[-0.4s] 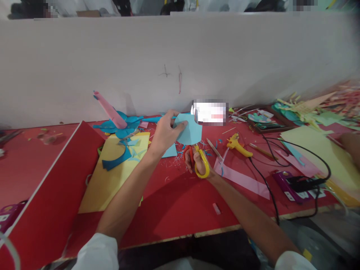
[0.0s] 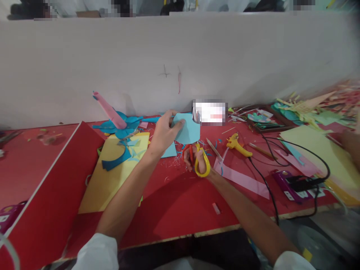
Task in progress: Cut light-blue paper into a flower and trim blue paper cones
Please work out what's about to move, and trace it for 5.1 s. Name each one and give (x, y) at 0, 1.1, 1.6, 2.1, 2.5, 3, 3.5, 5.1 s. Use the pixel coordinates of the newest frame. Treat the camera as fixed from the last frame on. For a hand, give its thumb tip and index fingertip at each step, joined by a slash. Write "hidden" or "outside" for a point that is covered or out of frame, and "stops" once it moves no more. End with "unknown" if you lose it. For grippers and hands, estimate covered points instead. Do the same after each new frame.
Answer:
light-blue paper flower cutout: hidden (181, 128) (185, 130) (186, 130) (178, 127) (182, 145) (194, 134) hidden
scissors with red and yellow handles: (197, 148) (192, 149) (194, 149) (195, 148) (192, 148) (205, 144) (216, 141) (192, 148)
right hand: (200, 150)/(185, 159) (195, 153)/(183, 160) (198, 151)/(185, 160) (199, 151)/(185, 160) (196, 152)/(182, 160) (189, 151)/(191, 154) (197, 144)/(202, 147) (190, 156)/(186, 163)

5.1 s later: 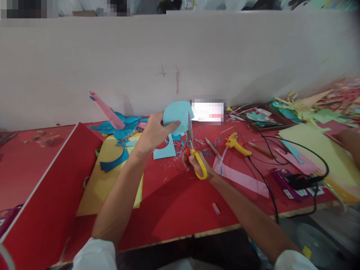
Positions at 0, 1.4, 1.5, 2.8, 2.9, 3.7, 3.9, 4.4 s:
light-blue paper flower cutout: hidden (181, 118) (182, 118) (189, 122) (188, 121) (188, 121) (189, 121) (186, 120)
scissors with red and yellow handles: (191, 148) (195, 146) (195, 146) (197, 146) stops
right hand: (189, 156)/(185, 163) (198, 151)/(186, 163) (199, 151)/(186, 163) (203, 148)/(187, 163) (203, 147)/(188, 163) (202, 148)/(189, 163) (200, 149)/(188, 164) (203, 147)/(188, 160)

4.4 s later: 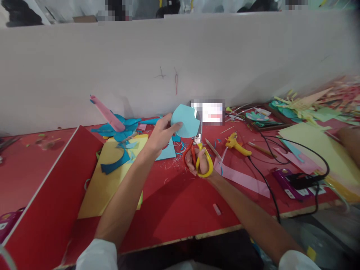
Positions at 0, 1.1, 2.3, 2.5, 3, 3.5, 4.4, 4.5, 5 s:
light-blue paper flower cutout: (185, 121) (175, 118) (179, 147) (181, 150) (180, 145) (187, 142) (183, 140) (183, 141) (182, 144)
scissors with red and yellow handles: (199, 146) (169, 167) stops
left hand: (184, 123)/(179, 126) (172, 119)/(164, 124) (188, 147)/(180, 149) (186, 145)/(179, 150) (171, 136)/(169, 144) (178, 144)/(179, 141) (174, 137)/(171, 137) (174, 137)/(171, 137) (170, 135)/(166, 135)
right hand: (203, 148)/(188, 161) (174, 171)/(175, 162) (185, 148)/(182, 138) (186, 148)/(187, 145) (190, 143)/(191, 138) (201, 136)/(199, 135) (194, 139)/(201, 128) (194, 139)/(200, 128) (193, 140)/(196, 130)

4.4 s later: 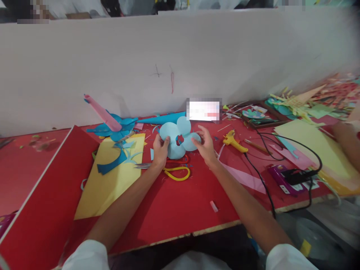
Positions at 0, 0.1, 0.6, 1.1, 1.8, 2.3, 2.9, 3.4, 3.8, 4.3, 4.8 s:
left hand: (170, 135)/(167, 136) (171, 135)/(167, 136) (166, 134)/(163, 134) (174, 138)/(173, 133) (173, 138)/(171, 130) (173, 139)/(171, 131) (173, 139)/(171, 131) (168, 142)/(171, 136) stops
right hand: (191, 138)/(197, 126) (191, 137)/(197, 127) (190, 139)/(193, 129) (191, 139)/(190, 133) (195, 143)/(192, 128) (197, 144)/(192, 128) (197, 138)/(194, 130) (195, 141)/(192, 135) (195, 142)/(192, 136) (194, 142)/(191, 137) (193, 142)/(192, 132)

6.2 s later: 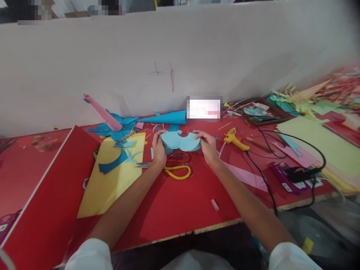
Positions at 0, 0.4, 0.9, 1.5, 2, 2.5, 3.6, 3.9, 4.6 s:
left hand: (163, 134)/(164, 133) (174, 136)/(181, 141) (181, 141)/(179, 132) (180, 138)/(178, 141) (181, 139)/(178, 141) (178, 138)/(176, 142) (178, 138)/(173, 146) (176, 137)/(175, 142) (176, 138)/(176, 141)
right hand: (199, 139)/(195, 139) (198, 134)/(189, 136) (187, 139)/(185, 135) (185, 141)/(184, 142) (191, 137)/(190, 139) (185, 142)/(192, 149) (190, 137)/(195, 147) (188, 138)/(194, 147) (186, 140)/(191, 148)

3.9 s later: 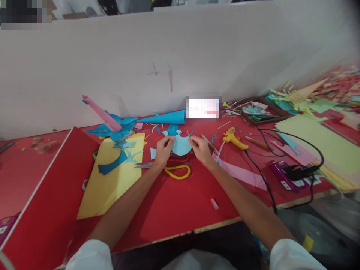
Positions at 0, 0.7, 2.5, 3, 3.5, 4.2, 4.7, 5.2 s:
light-blue paper flower cutout: (181, 146) (180, 148) (169, 128) (179, 145) (173, 147) (175, 127) (156, 113) (151, 109)
scissors with red and yellow handles: (164, 165) (164, 165) (169, 151) (197, 138) (197, 138) (201, 136) (187, 147) (183, 149)
left hand: (175, 137)/(175, 142) (175, 138)/(175, 141) (157, 130)/(155, 142) (177, 138)/(165, 147) (174, 140)/(162, 145) (183, 135)/(178, 141) (163, 121)/(160, 127) (158, 119)/(154, 126)
right hand: (188, 138)/(194, 147) (185, 140)/(190, 148) (174, 154)/(175, 151) (185, 147)/(188, 148) (182, 146)/(188, 146) (189, 140)/(193, 148) (187, 153)/(178, 153) (183, 156)/(177, 157)

